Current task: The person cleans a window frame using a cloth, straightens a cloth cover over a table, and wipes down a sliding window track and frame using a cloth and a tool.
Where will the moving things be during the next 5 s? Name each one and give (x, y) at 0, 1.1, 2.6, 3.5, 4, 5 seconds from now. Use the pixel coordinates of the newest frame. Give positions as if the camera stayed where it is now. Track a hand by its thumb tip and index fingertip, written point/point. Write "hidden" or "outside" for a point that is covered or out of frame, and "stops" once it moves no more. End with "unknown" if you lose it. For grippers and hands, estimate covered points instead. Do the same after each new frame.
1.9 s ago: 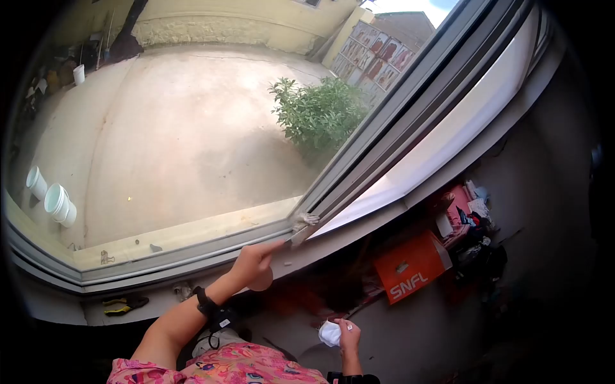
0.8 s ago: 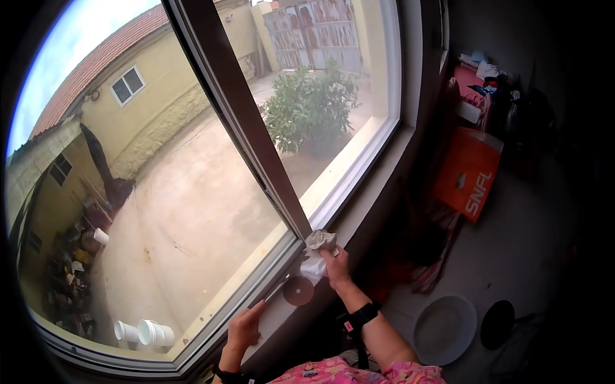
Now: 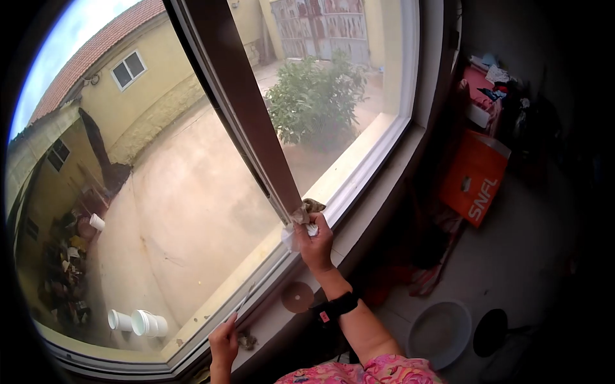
dirty beige rag: (308, 209) (305, 222) (327, 245) outside (307, 144) (317, 213)
clean white wipe: (292, 236) (299, 238) (312, 255) outside (294, 188) hidden
thin metal tool: (241, 303) (237, 306) (247, 307) (249, 286) (269, 279) (273, 273)
left hand: (233, 329)/(235, 315) (231, 331)/(232, 318) (234, 334)/(237, 322) (238, 313)/(239, 302) (260, 306)/(261, 293) (265, 301)/(263, 288)
right hand: (297, 222)/(304, 219) (297, 230)/(299, 228) (322, 244)/(326, 243) outside (289, 164)/(285, 156) (314, 220)/(318, 216)

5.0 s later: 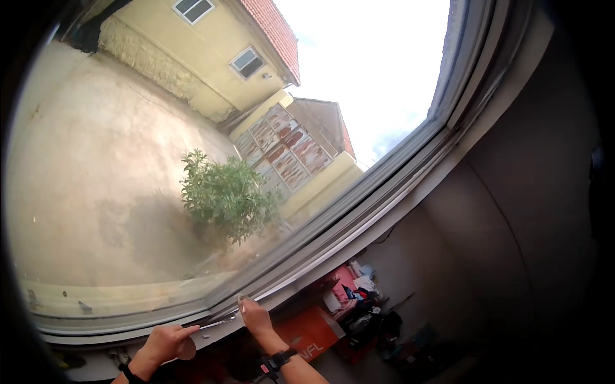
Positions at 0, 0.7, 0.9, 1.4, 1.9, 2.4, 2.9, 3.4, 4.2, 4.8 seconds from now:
dirty beige rag: (242, 301) (253, 350) (273, 371) outside (320, 370) (323, 339) (323, 321) (361, 327) (367, 312) (372, 308)
clean white wipe: hidden (247, 375) outside outside (320, 382) (334, 363) (350, 360) (377, 378) (382, 349) (384, 333)
thin metal tool: (211, 324) (273, 352) (291, 375) outside (330, 377) (343, 361) (355, 357) (387, 379) (385, 347) (386, 330)
left hand: (184, 341)/(195, 331) (242, 359)/(256, 354) (260, 377)/(275, 374) outside (316, 371)/(316, 372) (321, 335)/(321, 336) (322, 320)/(323, 320) (360, 325)/(359, 325) (367, 312)/(366, 312) (372, 307)/(371, 308)
right hand: (240, 304)/(244, 304) (255, 359)/(252, 357) (275, 376)/(269, 374) outside (326, 372)/(319, 370) (346, 357)/(337, 354) (359, 354)/(354, 355) (383, 376)/(379, 377) (387, 346)/(384, 347) (386, 329)/(384, 330)

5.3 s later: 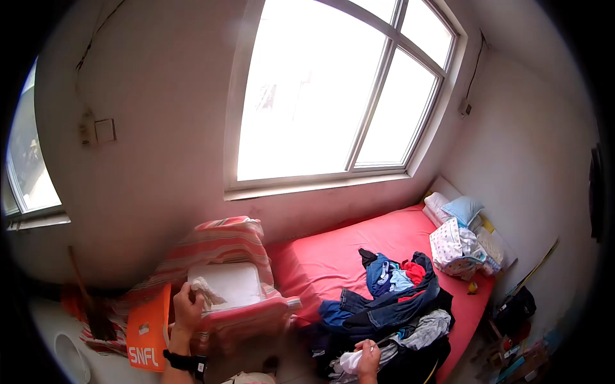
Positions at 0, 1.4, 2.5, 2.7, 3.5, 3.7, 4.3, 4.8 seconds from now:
dirty beige rag: (205, 291) hidden (205, 294) (203, 300) (198, 321) (197, 331) (188, 342) (192, 330)
clean white wipe: (351, 362) (284, 136) (337, 256) (328, 284) hidden hidden hidden hidden
thin metal tool: (365, 350) (288, 128) (343, 243) (323, 268) hidden hidden hidden hidden
table with pink striped cloth cover: (221, 298) (221, 298) (221, 298) (221, 298) (222, 302) (222, 303) (212, 303) (205, 303)
left hand: (197, 290)/(197, 292) (198, 298)/(193, 306) (199, 295)/(198, 297) (198, 299)/(197, 300) (190, 325)/(189, 327) (187, 335)/(187, 338) (182, 344)/(182, 347) (185, 331)/(185, 334)
right hand: (368, 340)/(358, 347) (291, 120)/(281, 127) (341, 239)/(338, 248) (317, 270)/(320, 279) (288, 316)/(290, 310) (281, 311)/(281, 303) (268, 314)/(272, 310) (250, 318)/(259, 317)

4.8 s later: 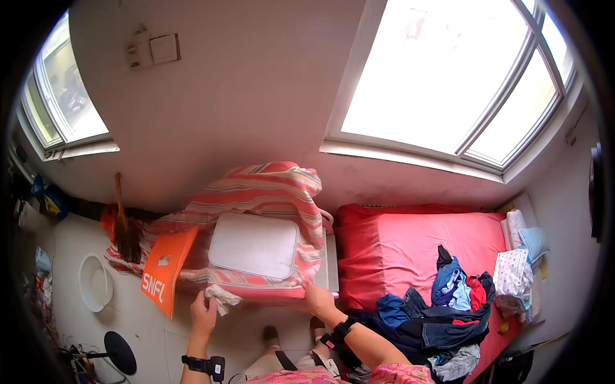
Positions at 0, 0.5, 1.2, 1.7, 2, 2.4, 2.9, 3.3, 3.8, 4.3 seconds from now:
dirty beige rag: (222, 298) (219, 291) (237, 297) (245, 289) (245, 289) (244, 287) (214, 280) (208, 281) (192, 268) (198, 242)
table with pink striped cloth cover: (250, 250) (239, 248) (251, 249) (261, 251) (258, 250) (260, 249) (244, 244) (241, 240) (238, 232) (233, 230)
left hand: (212, 297)/(211, 299) (210, 291)/(207, 288) (226, 299)/(224, 298) (233, 283)/(231, 279) (233, 283)/(229, 277) (230, 281)/(229, 276) (199, 271)/(198, 268) (194, 273)/(188, 267) (178, 260)/(173, 257) (186, 237)/(182, 231)
right hand: (298, 294)/(309, 294) (309, 296)/(322, 292) (320, 300)/(330, 295) (324, 297)/(331, 292) (324, 297)/(331, 291) (324, 298)/(332, 291) (302, 288)/(306, 286) (302, 287)/(303, 287) (294, 284)/(298, 281) (421, 240)/(414, 244)

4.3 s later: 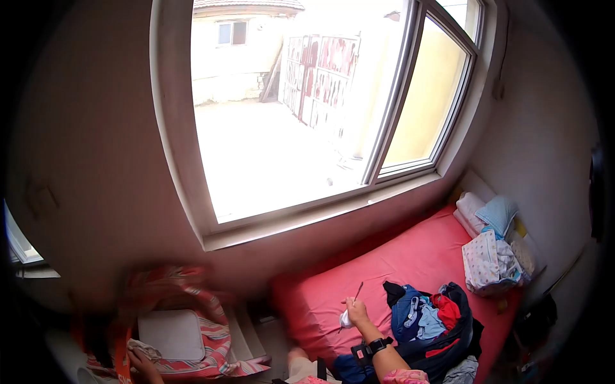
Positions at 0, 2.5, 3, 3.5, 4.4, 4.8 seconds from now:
dirty beige rag: (143, 350) (325, 47) (268, 130) (187, 190) (208, 182) (253, 182)
clean white wipe: (346, 319) hidden (383, 282) (388, 195) (403, 176) (365, 220)
thin metal tool: (356, 297) hidden (398, 271) (399, 178) (417, 169) (378, 208)
sliding window screen panel: (293, 101) (293, 101) (293, 101) (293, 101) (305, 96) (299, 100)
left hand: (131, 348)/(128, 343) (316, 53)/(324, 45) (247, 118)/(251, 112) (170, 179)/(168, 173) (191, 175)/(192, 170) (241, 174)/(242, 171)
right hand: (347, 298)/(343, 303) (377, 246)/(374, 250) (389, 265)/(389, 268) (390, 177)/(393, 179) (409, 163)/(408, 172) (370, 203)/(368, 207)

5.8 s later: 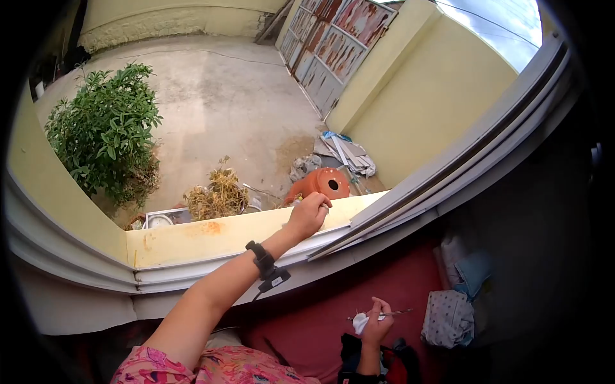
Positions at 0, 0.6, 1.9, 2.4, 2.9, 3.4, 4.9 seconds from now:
dirty beige rag: (330, 231) (341, 212) hidden hidden (449, 154) (465, 162) (344, 234)
clean white wipe: (360, 323) (348, 344) (431, 209) (430, 223) (378, 276) (416, 262) (346, 323)
thin metal tool: (381, 315) (363, 340) (450, 203) (454, 211) (403, 256) (441, 231) (364, 299)
left hand: (325, 205)/(328, 199) (372, 214)/(381, 209) (416, 191)/(418, 182) (430, 182)/(420, 180) (446, 149)/(448, 135) (463, 158)/(469, 155) (338, 239)/(340, 230)
right hand: (378, 302)/(373, 299) (365, 328)/(364, 325) (441, 188)/(457, 190) (442, 203)/(449, 206) (393, 262)/(391, 258) (437, 236)/(432, 231) (361, 302)/(357, 300)

